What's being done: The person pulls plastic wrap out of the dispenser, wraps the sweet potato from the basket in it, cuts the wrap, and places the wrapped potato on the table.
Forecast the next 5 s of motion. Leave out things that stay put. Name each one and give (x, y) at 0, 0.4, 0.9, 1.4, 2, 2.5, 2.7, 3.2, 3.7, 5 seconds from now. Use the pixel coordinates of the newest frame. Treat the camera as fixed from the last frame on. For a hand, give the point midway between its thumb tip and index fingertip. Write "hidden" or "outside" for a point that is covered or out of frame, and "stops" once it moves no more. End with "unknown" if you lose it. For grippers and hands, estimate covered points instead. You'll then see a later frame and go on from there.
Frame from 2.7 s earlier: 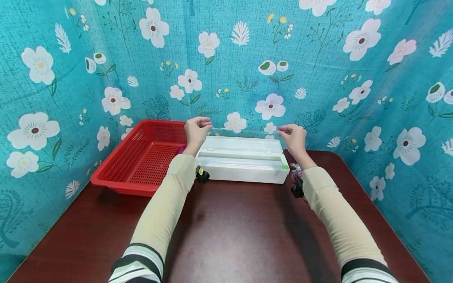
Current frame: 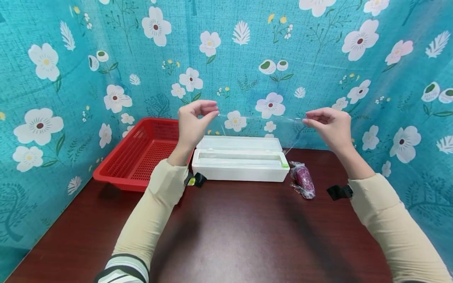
clear plastic wrap sheet: (252, 134) (255, 156) (252, 191) (246, 207) (244, 209) stops
left hand: (221, 107) (223, 149) (220, 198) (216, 231) (213, 241) (211, 246) (208, 236) (202, 197) (196, 164) (183, 127)
right hand: (310, 116) (315, 153) (305, 202) (293, 227) (284, 236) (284, 235) (284, 236) (284, 236) (287, 235) (288, 232)

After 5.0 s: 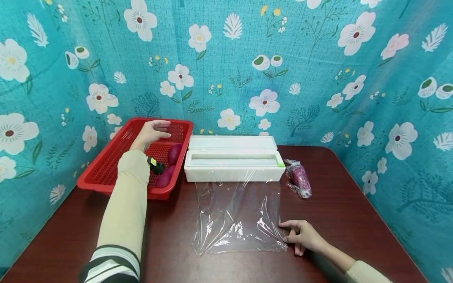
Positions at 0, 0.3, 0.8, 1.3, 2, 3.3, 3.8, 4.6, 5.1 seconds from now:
purple sweet potato: (174, 153) (174, 153) (174, 153) (174, 152) (175, 152) (173, 135) (199, 131) (245, 206) (243, 221)
left hand: (173, 128) (173, 133) (173, 145) (174, 148) (177, 150) (172, 133) (196, 132) (240, 202) (240, 218)

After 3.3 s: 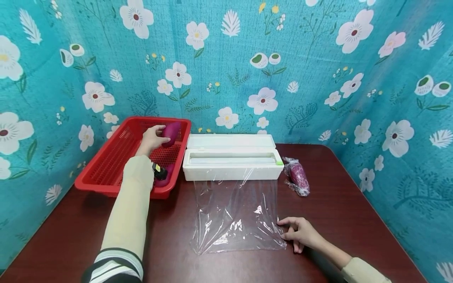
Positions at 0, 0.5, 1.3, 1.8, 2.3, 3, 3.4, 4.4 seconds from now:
purple sweet potato: (171, 134) (197, 130) (244, 205) (243, 220) stops
left hand: (170, 132) (194, 130) (239, 200) (239, 217) (239, 214) (214, 228) (200, 250) (201, 251)
right hand: (283, 232) (283, 232) (284, 232) (284, 233) (284, 233) (283, 228) (282, 239) (281, 243)

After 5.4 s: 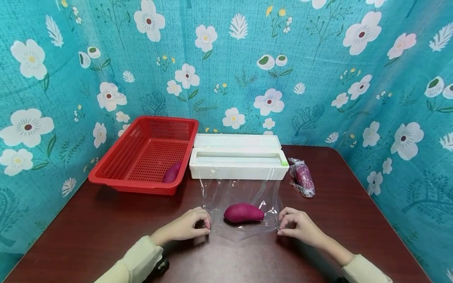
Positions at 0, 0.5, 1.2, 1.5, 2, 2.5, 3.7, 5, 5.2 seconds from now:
clear plastic wrap sheet: (242, 204) (243, 201) (242, 197) (242, 196) (241, 195) (241, 195) (242, 194) (242, 190) (242, 188)
purple sweet potato: (243, 213) (243, 213) (243, 213) (244, 209) (243, 206) (243, 206) (243, 204) (242, 195) (243, 193)
left hand: (212, 231) (215, 223) (210, 206) (212, 201) (213, 197) (214, 197) (229, 211) (231, 191) (234, 193)
right hand: (284, 232) (284, 226) (284, 215) (280, 209) (274, 206) (268, 208) (266, 204) (261, 195) (262, 193)

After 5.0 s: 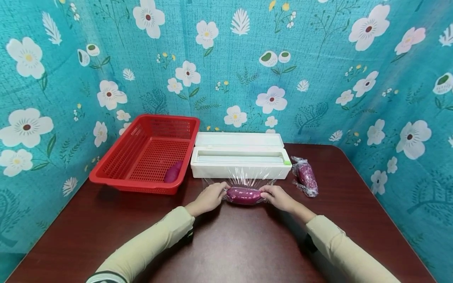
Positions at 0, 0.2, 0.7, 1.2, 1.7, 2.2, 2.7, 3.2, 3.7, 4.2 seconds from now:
clear plastic wrap sheet: (243, 189) (244, 188) (243, 186) (243, 180) (242, 176) (242, 174) (242, 177) (242, 181) (242, 182) (246, 183)
purple sweet potato: (244, 196) (244, 194) (243, 190) (244, 181) (242, 177) (242, 175) (242, 178) (242, 183) stops
left hand: (232, 191) (235, 193) (234, 190) (235, 177) (235, 177) (235, 176) (235, 178) (234, 184) (233, 185) (238, 180)
right hand: (264, 195) (264, 193) (262, 186) (260, 185) (259, 177) (259, 178) (258, 180) (259, 184) (260, 183) (283, 171)

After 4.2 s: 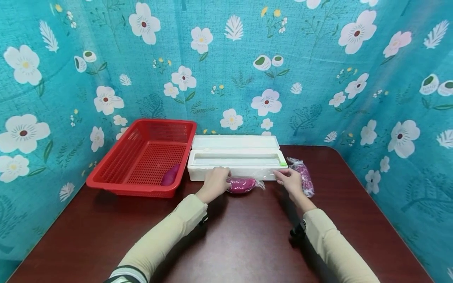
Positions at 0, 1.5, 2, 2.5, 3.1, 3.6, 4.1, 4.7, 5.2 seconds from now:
clear plastic wrap sheet: (241, 184) (228, 185) stops
green slide cutter: (283, 164) (283, 164) (283, 164) (283, 164) (283, 165) (280, 166) (276, 165) (272, 165) (271, 165)
left hand: (234, 181) (281, 168) (282, 165) (284, 165) (286, 165) (284, 166) (280, 167) stops
right hand: (278, 172) (287, 163) (286, 166) stops

